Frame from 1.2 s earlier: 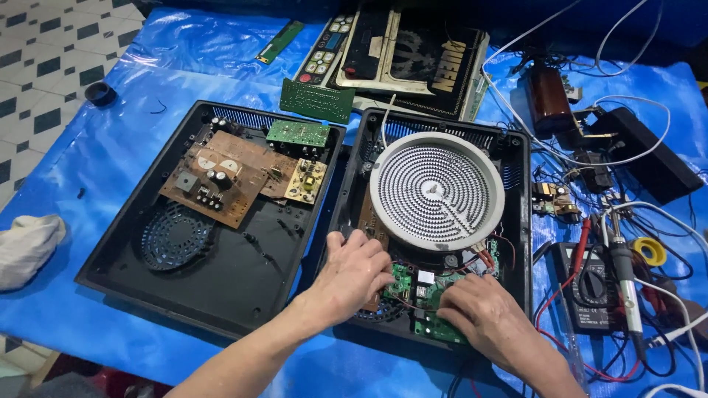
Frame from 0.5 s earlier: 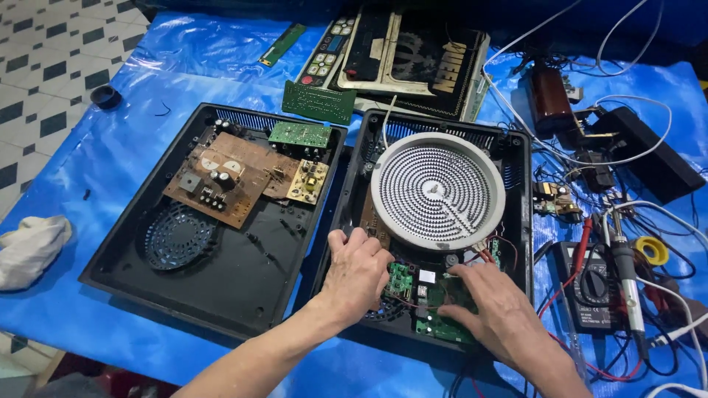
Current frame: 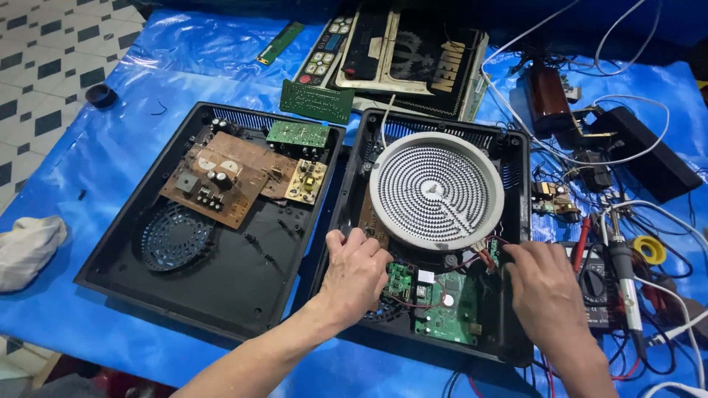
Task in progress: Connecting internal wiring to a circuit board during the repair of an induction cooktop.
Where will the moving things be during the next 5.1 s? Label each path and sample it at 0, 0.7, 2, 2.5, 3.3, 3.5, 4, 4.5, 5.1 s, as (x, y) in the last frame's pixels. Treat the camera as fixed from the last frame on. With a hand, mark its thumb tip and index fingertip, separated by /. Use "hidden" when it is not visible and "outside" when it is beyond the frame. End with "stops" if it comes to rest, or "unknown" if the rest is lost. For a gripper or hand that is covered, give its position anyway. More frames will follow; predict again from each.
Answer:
left hand: (376, 267)/(382, 263) (378, 269)/(382, 266) (377, 266)/(383, 262) (377, 264)/(379, 269) (385, 281)/(389, 264) (385, 281)/(390, 266) (391, 289)/(392, 264) (388, 292)/(393, 265) (382, 291)/(392, 264)
right hand: (507, 268)/(509, 245) (492, 275)/(494, 259) (454, 293)/(453, 268) (426, 311)/(426, 304) (437, 310)/(425, 303) (439, 309)/(425, 303) (446, 307)/(431, 303) stops

